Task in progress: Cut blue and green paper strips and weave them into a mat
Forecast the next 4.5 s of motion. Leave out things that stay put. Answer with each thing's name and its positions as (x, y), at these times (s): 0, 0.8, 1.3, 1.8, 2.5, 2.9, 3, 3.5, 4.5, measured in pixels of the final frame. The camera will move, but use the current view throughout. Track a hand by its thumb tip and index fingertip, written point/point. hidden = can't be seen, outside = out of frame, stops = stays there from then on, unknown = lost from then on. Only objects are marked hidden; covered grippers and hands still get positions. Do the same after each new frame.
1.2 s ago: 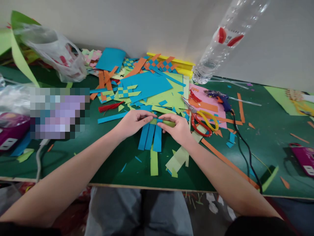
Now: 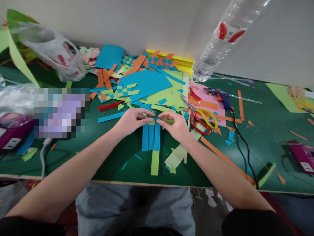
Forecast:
woven mat of blue and green paper strips: (151, 134) (152, 135) (150, 134) (145, 128) (145, 130) (146, 128) (146, 131) (149, 137) (151, 137)
long light green paper strip: (155, 162) (155, 162) (155, 162) (155, 162) (138, 154) (152, 134) (159, 121) (171, 112) (176, 115)
left hand: (154, 120)/(153, 118) (157, 124)/(152, 121) (157, 123)/(152, 120) (150, 115)/(146, 113) (151, 116)/(148, 115) (154, 117)/(150, 115) (155, 118)/(151, 116) (157, 124)/(155, 120) (153, 120)/(155, 118)
right hand: (157, 121)/(158, 119) (156, 124)/(157, 122) (158, 121)/(157, 121) (160, 128)/(157, 127) (149, 150)/(148, 148) (153, 138)/(155, 135) (160, 127)/(162, 125) (178, 110)/(177, 113) (179, 110)/(179, 114)

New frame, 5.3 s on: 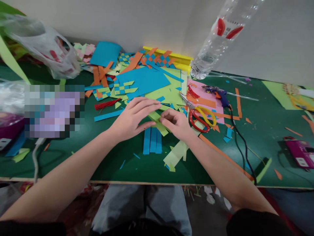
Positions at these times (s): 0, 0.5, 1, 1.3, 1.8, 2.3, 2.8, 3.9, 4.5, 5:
woven mat of blue and green paper strips: (153, 139) (153, 139) (153, 139) (153, 139) (153, 139) (153, 139) (153, 138) (156, 130) (158, 130) (157, 134)
long light green paper strip: (156, 120) (147, 127) (142, 113) (124, 100) (122, 96) (127, 98) (133, 103) (132, 110) (133, 116) (135, 118)
left hand: (155, 121)/(161, 109) (144, 111)/(150, 111) (140, 101)/(146, 105) (137, 95)/(144, 102) (124, 88)/(131, 96) (132, 99)/(134, 97) (138, 102)/(139, 108) (151, 120)/(144, 124) (153, 123)/(146, 128) (154, 127)/(145, 132)
right hand: (158, 120)/(161, 122) (155, 125)/(157, 123) (153, 125)/(154, 114) (157, 118)/(158, 121) (157, 119)/(159, 109) (152, 133)/(156, 123) (153, 129)/(155, 120) (157, 120)/(159, 115) (158, 118)/(159, 116) (156, 121)/(157, 118)

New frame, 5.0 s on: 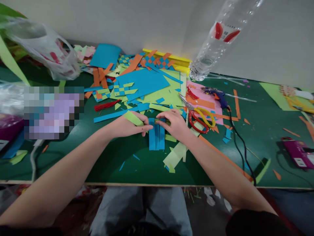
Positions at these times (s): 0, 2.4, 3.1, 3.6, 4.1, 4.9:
long light green paper strip: (134, 119) (142, 120) (140, 120) (139, 120) stops
left hand: (153, 128)/(144, 133) (151, 130)/(150, 120) (149, 130)/(143, 122) (148, 132)/(144, 121) stops
right hand: (155, 122)/(156, 119) (154, 130)/(153, 121) (153, 131)/(151, 122) (153, 130)/(151, 121) (160, 126)/(156, 122) (163, 121)/(156, 121)

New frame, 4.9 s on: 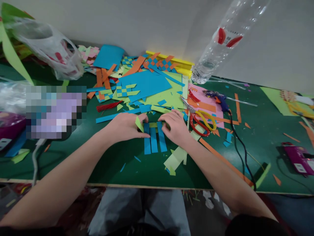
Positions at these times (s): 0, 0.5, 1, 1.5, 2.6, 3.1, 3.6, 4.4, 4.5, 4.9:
long light green paper strip: (139, 124) (136, 125) (139, 122) (138, 127) (148, 122) (153, 123) (158, 124) (159, 127) (159, 129) (159, 130)
left hand: (148, 136)/(144, 124) (150, 136)/(147, 121) (152, 127)/(143, 124) (134, 120)/(149, 120) (142, 124)/(148, 121) unknown
right hand: (164, 123)/(158, 123) (156, 131)/(155, 128) (152, 148)/(152, 134) (152, 134)/(155, 134) (156, 125)/(156, 129) (155, 127)/(154, 118) (162, 126)/(153, 124) (158, 122)/(158, 125) (158, 121)/(160, 125) (162, 118)/(161, 123)

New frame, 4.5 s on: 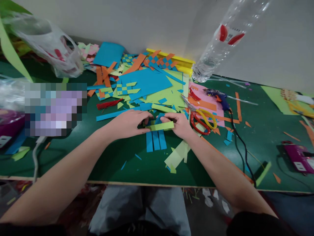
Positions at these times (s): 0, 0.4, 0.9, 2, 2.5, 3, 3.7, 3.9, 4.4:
left hand: (150, 130)/(151, 120) (150, 131)/(151, 122) (152, 130)/(152, 121) (154, 132)/(156, 118) (152, 132)/(157, 116) (152, 132)/(158, 116) (146, 127)/(154, 115) (143, 125)/(152, 118) (144, 128)/(154, 121)
right hand: (159, 119)/(160, 123) (163, 115)/(162, 121) (167, 112)/(161, 127) (161, 127)/(155, 122) (159, 133)/(155, 121) (159, 132)/(155, 121) (163, 130)/(156, 120) (166, 130)/(158, 122) (165, 132)/(158, 123)

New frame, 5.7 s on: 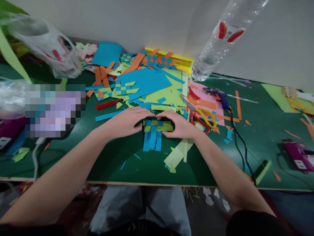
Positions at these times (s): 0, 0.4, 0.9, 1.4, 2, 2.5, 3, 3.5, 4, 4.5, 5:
left hand: (142, 123)/(154, 118) (143, 123)/(155, 117) (141, 121)/(154, 120) (146, 120)/(154, 118) (154, 134)/(156, 117) (151, 136)/(155, 117) (150, 134)/(155, 117) (148, 135)/(149, 123) (151, 128)/(157, 117) (154, 133)/(155, 120) (154, 133)/(152, 120)
right hand: (163, 132)/(155, 118) (164, 131)/(156, 116) (167, 122)/(157, 119) (167, 123)/(156, 119) (167, 123)/(156, 118) (166, 124)/(155, 119) (166, 121)/(157, 119) (166, 124)/(158, 118) stops

